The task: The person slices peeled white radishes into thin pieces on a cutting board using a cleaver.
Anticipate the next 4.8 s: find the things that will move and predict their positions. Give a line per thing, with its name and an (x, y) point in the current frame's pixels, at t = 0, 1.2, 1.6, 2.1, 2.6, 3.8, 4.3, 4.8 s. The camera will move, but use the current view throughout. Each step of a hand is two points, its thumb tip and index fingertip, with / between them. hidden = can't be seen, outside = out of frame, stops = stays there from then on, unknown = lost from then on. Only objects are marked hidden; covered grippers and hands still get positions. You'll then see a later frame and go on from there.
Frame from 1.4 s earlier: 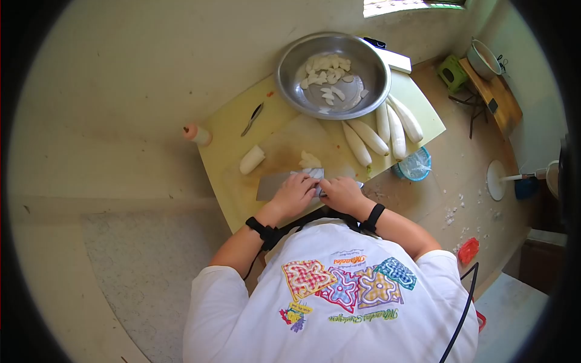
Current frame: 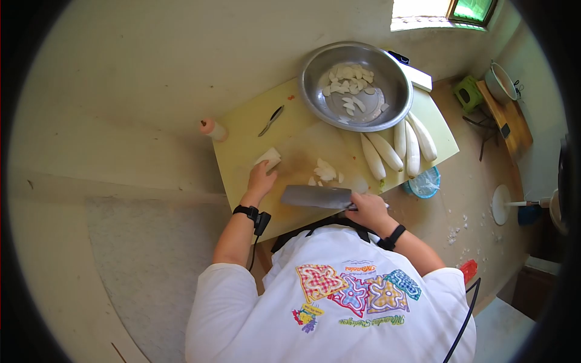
steel cleaver with black handle: (322, 197) (322, 195) (327, 185) (322, 192) (321, 187) (322, 185) stops
peeled white radish half: (270, 162) (272, 190) (294, 186) (299, 173) (304, 169) (303, 170) stops
left hand: (277, 171)/(270, 161) (281, 201)/(274, 191) (304, 200)/(297, 190) (309, 191)/(307, 179) (311, 191)/(313, 179) stops
right hand: (347, 212)/(352, 203) (344, 217)/(347, 214) (347, 210)/(348, 206) (342, 212)/(343, 204) stops

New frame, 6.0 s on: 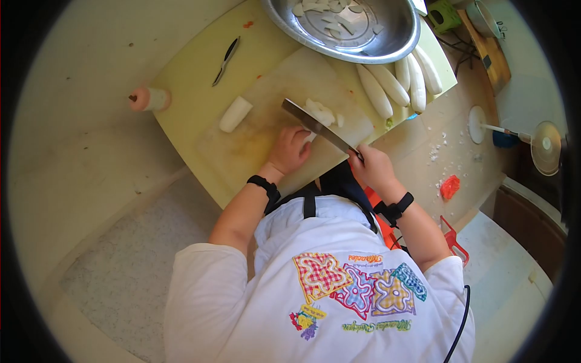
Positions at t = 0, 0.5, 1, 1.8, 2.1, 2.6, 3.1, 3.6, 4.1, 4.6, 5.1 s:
steel cleaver with black handle: (321, 130) (319, 137) (315, 138) (315, 139) (317, 138) (319, 138) (323, 140) (321, 138) (318, 137) (312, 132) (310, 124)
right hand: (351, 154)/(358, 154) (349, 162)/(355, 162) (349, 163)/(355, 162) (350, 168)/(358, 163) (351, 166)/(359, 163) (352, 166)/(359, 164) (356, 169)/(363, 167) (354, 166)/(362, 165) (353, 165)/(361, 164) (339, 155)/(348, 155) (338, 146)/(348, 148)

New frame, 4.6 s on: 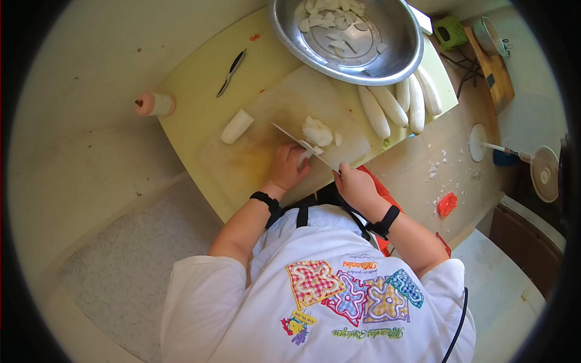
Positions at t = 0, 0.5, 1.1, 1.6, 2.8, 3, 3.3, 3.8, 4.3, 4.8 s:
steel cleaver with black handle: (310, 150) (308, 142) (309, 146) (302, 145) (302, 149) (303, 150) (302, 148) (302, 146) (311, 148) (300, 142)

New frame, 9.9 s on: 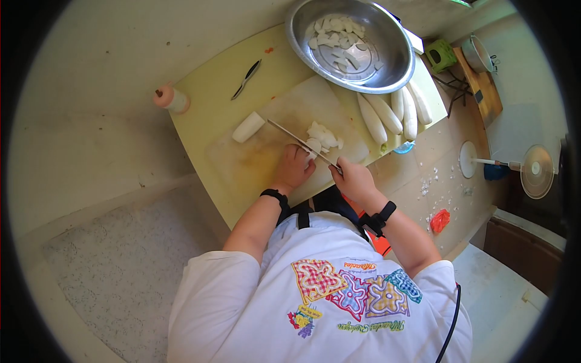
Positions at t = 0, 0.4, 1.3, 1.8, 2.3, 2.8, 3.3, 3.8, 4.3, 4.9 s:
steel cleaver with black handle: (305, 144) (304, 146) (301, 148) (293, 144) (300, 135) (308, 144) (307, 149) (303, 146) (301, 144) (298, 145)
right hand: (331, 168)/(340, 169) (329, 168)/(339, 168) (331, 171)/(339, 167) (323, 164)/(329, 160) (325, 155)/(333, 156) (334, 168)/(343, 169) (333, 169)/(342, 169) (331, 169)/(339, 168) (328, 163)/(336, 162) (326, 164)/(335, 163)

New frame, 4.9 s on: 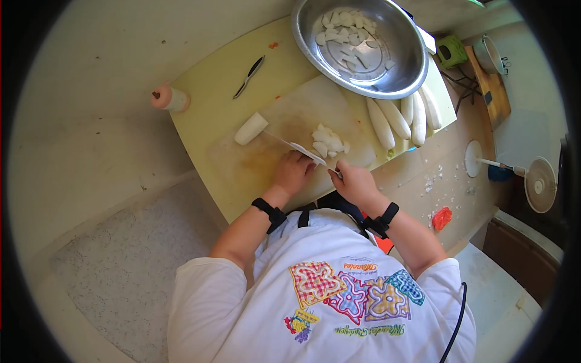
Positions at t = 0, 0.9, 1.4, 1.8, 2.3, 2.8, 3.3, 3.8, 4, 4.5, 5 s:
steel cleaver with black handle: (302, 152) (300, 152) (299, 148) (312, 133) (316, 151) (319, 170) (325, 161) (325, 163) stops
left hand: (313, 166)/(311, 162) (312, 166)/(311, 159) (315, 165)/(313, 160) (312, 167)/(309, 163) (306, 174)/(303, 159) (337, 179)/(343, 167) (278, 155)/(275, 143) (309, 177)/(312, 168) (309, 175)/(314, 163) stops
right hand: (331, 173)/(341, 172) (329, 174)/(338, 170) (327, 169)/(334, 166) (333, 157)/(342, 160) (348, 181)/(357, 172) (346, 194)/(358, 185) (352, 187)/(357, 178) (350, 187)/(350, 181) stops

